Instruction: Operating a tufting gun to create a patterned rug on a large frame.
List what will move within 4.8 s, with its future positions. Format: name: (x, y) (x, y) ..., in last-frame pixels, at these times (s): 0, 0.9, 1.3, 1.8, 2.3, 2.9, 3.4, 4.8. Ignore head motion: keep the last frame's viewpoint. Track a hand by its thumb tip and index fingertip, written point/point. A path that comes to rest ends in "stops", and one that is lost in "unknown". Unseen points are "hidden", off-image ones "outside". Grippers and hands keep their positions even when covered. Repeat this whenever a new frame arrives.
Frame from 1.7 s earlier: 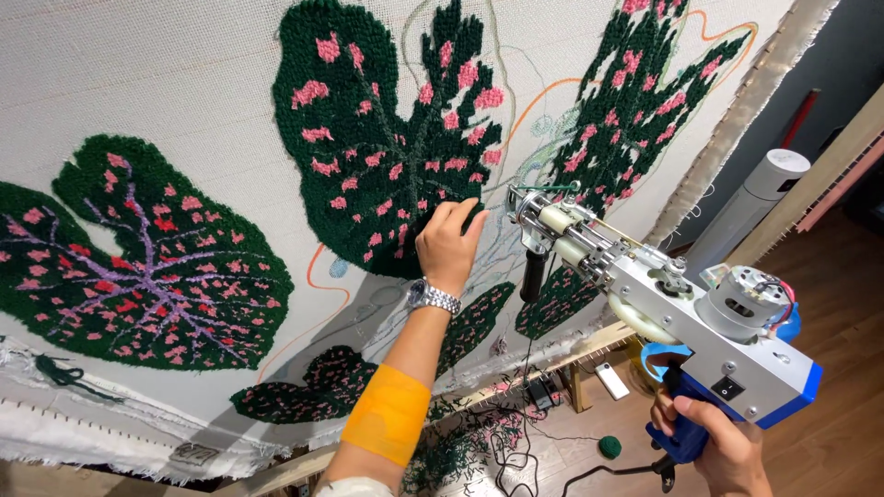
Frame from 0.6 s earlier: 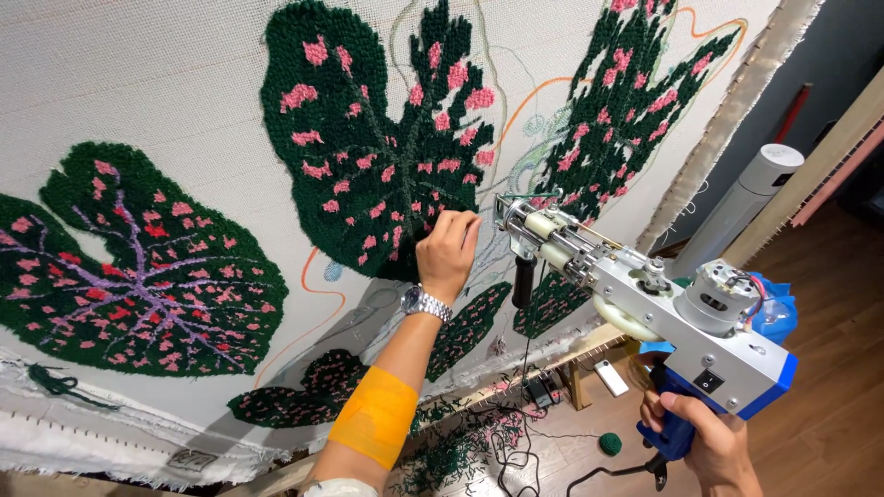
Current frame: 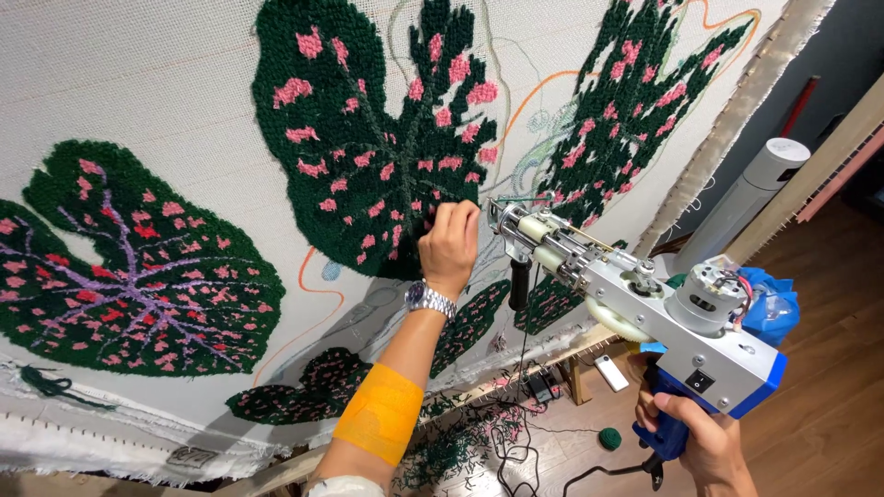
white and blue tufting gun: (642, 306) (647, 307) (642, 310) (645, 307) (655, 307) (635, 304) (625, 293) (564, 274)
left hand: (476, 213)/(474, 211) (480, 229)/(475, 226) (472, 208)/(468, 204) (509, 271)/(508, 265) (546, 272)/(544, 279) (538, 278)/(534, 280) (537, 274)/(529, 275) (497, 233)/(492, 251)
right hand: (663, 398)/(642, 370) (670, 400)/(654, 374) (666, 403)/(653, 379) (668, 400)/(647, 373) (681, 400)/(657, 369) (661, 387)/(634, 359) (652, 380)/(626, 353) (567, 349)/(559, 339)

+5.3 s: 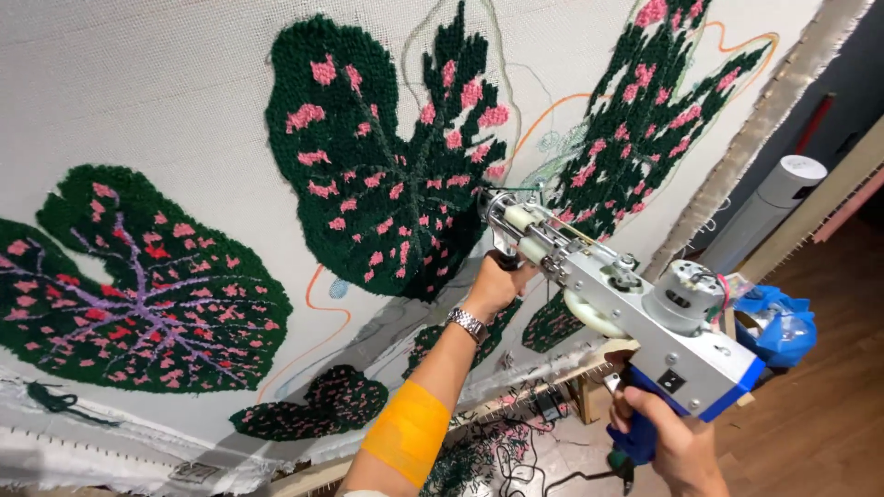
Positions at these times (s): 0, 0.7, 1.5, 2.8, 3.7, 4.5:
white and blue tufting gun: (619, 302) (653, 320) (626, 319) (572, 286) (645, 306) (623, 320)
left hand: (540, 266)/(535, 266) (559, 288)/(549, 287) (549, 294)/(540, 294) (502, 251)/(502, 263) (550, 267)/(540, 270) (544, 293)/(533, 301)
right hand: (633, 392)/(627, 379) (673, 415)/(660, 399) (650, 404)/(632, 381) (579, 363)/(572, 350) (665, 408)/(655, 388) (649, 413)/(634, 386)

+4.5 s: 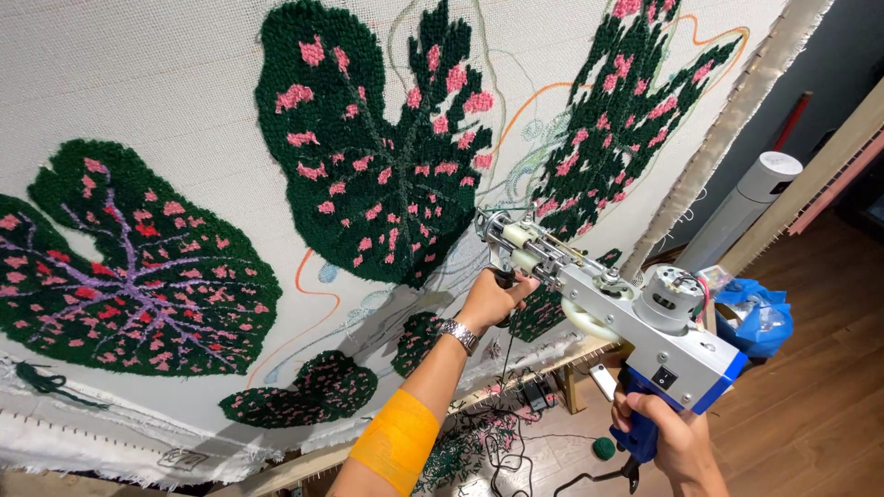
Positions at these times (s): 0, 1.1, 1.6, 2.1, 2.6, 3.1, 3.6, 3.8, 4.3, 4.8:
white and blue tufting gun: (612, 309) (556, 284) (561, 281) (606, 281) (664, 292) (628, 303) (620, 302) (609, 296) (560, 288) (562, 288)
left hand: (534, 284)/(525, 292) (497, 253)/(492, 269) (505, 238)/(482, 240) (528, 254)/(514, 261) (559, 260)/(546, 262) (544, 287)/(540, 292) (539, 286)/(533, 291) (536, 281)/(530, 284) (505, 256)/(496, 260) (502, 251)/(488, 254)
right hand: (636, 399)/(622, 374) (567, 367)/(564, 357) (579, 362)/(572, 348) (629, 375)/(617, 350) (695, 400)/(672, 379) (664, 399)/(648, 381) (654, 393)/(624, 365) (641, 386)/(622, 363) (580, 371)/(577, 362) (577, 367)/(573, 350)

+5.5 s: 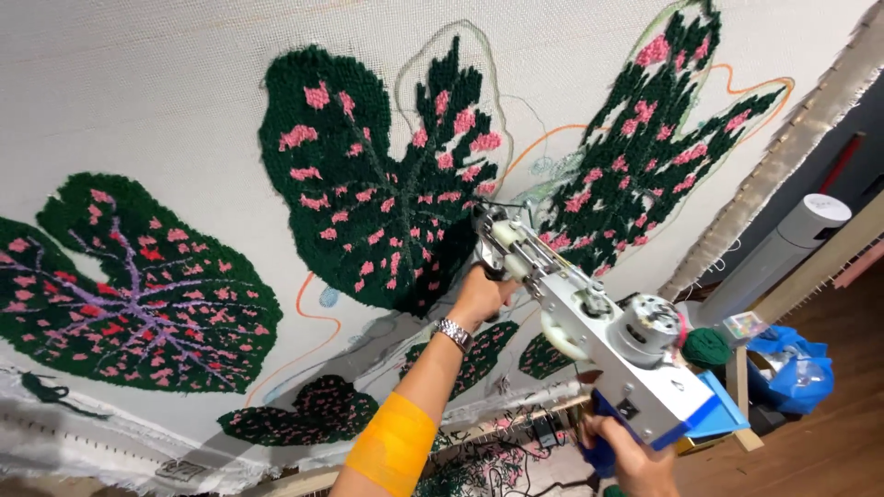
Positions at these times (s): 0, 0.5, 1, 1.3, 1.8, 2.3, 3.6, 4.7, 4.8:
white and blue tufting gun: (590, 327) (668, 340) (639, 345) (634, 345) (605, 328) (567, 322) (629, 325) (692, 342) (694, 351)
left hand: (524, 279)/(518, 273) (562, 291)/(559, 295) (551, 312)/(540, 313) (548, 316)/(538, 314) (534, 298)/(524, 298) (515, 277)/(509, 286) (543, 288)/(538, 288) (575, 292)/(571, 284) (577, 312)/(560, 285)
right hand: (599, 421)/(597, 400) (690, 451)/(668, 410) (664, 445)/(649, 418) (658, 446)/(640, 417) (625, 424)/(618, 404) (576, 408)/(570, 391) (650, 432)/(636, 401) (712, 457)/(687, 423) (713, 465)/(688, 437)

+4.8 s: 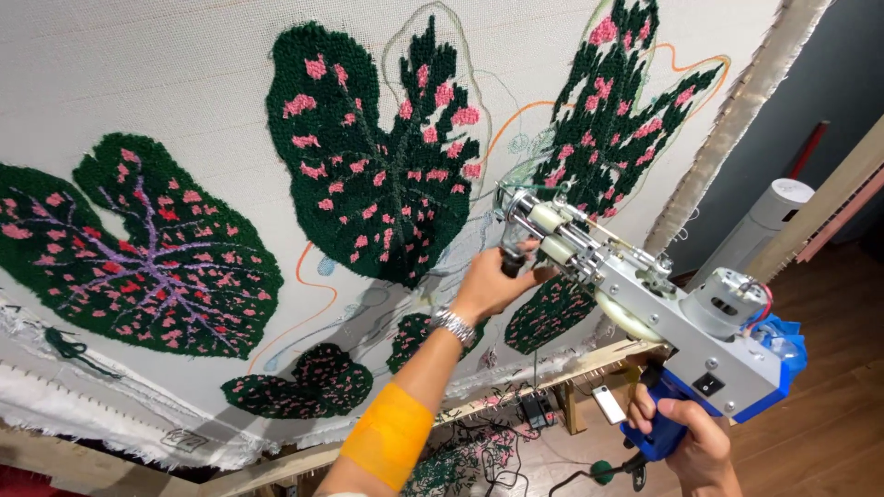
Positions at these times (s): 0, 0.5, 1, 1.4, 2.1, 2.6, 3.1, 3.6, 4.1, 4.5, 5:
white and blue tufting gun: (651, 305) (652, 300) (645, 304) (637, 305) (634, 320) (641, 315) (635, 314) (624, 314) (615, 306) (566, 300) (561, 295)
left hand: (548, 276)/(533, 254) (467, 216)/(462, 211) (461, 216)/(456, 215) (471, 220)/(463, 214) (530, 282)/(528, 280) (544, 285)/(548, 290) (540, 298)/(539, 301) (538, 300)/(531, 305) (536, 291)/(526, 302) (503, 260)/(500, 277) (496, 249)/(489, 273)
right hand: (669, 406)/(648, 385) (670, 404)/(648, 377) (662, 403)/(646, 373) (654, 403)/(639, 377) (660, 411)/(633, 372) (664, 407)/(639, 369) (656, 406)/(635, 374) (646, 402)/(622, 374) (636, 394)/(617, 373) (569, 369)/(568, 357) (563, 366)/(559, 357)

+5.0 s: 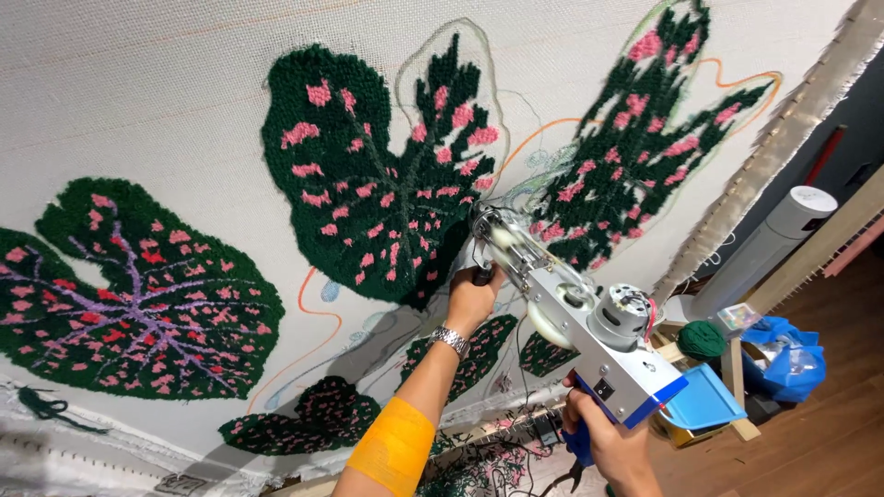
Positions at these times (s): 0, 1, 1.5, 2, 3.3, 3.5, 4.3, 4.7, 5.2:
white and blue tufting gun: (572, 315) (582, 305) (583, 300) (586, 289) (696, 321) (676, 316) (652, 299) (587, 292) (578, 274)
left hand: (503, 264)/(495, 289) (506, 255)/(495, 274) (504, 264)/(504, 258) (509, 256)/(498, 234) (569, 272)/(570, 275) (554, 278)/(552, 282) (549, 275)/(542, 279) (519, 251)/(518, 259) (510, 233)/(506, 254)
right hand: (576, 393)/(572, 383) (580, 383)/(571, 372) (584, 379)/(576, 369) (587, 372)/(581, 361) (721, 432)/(678, 384) (698, 421)/(666, 383) (675, 403)/(656, 374) (598, 394)/(592, 370) (585, 374)/(579, 356)

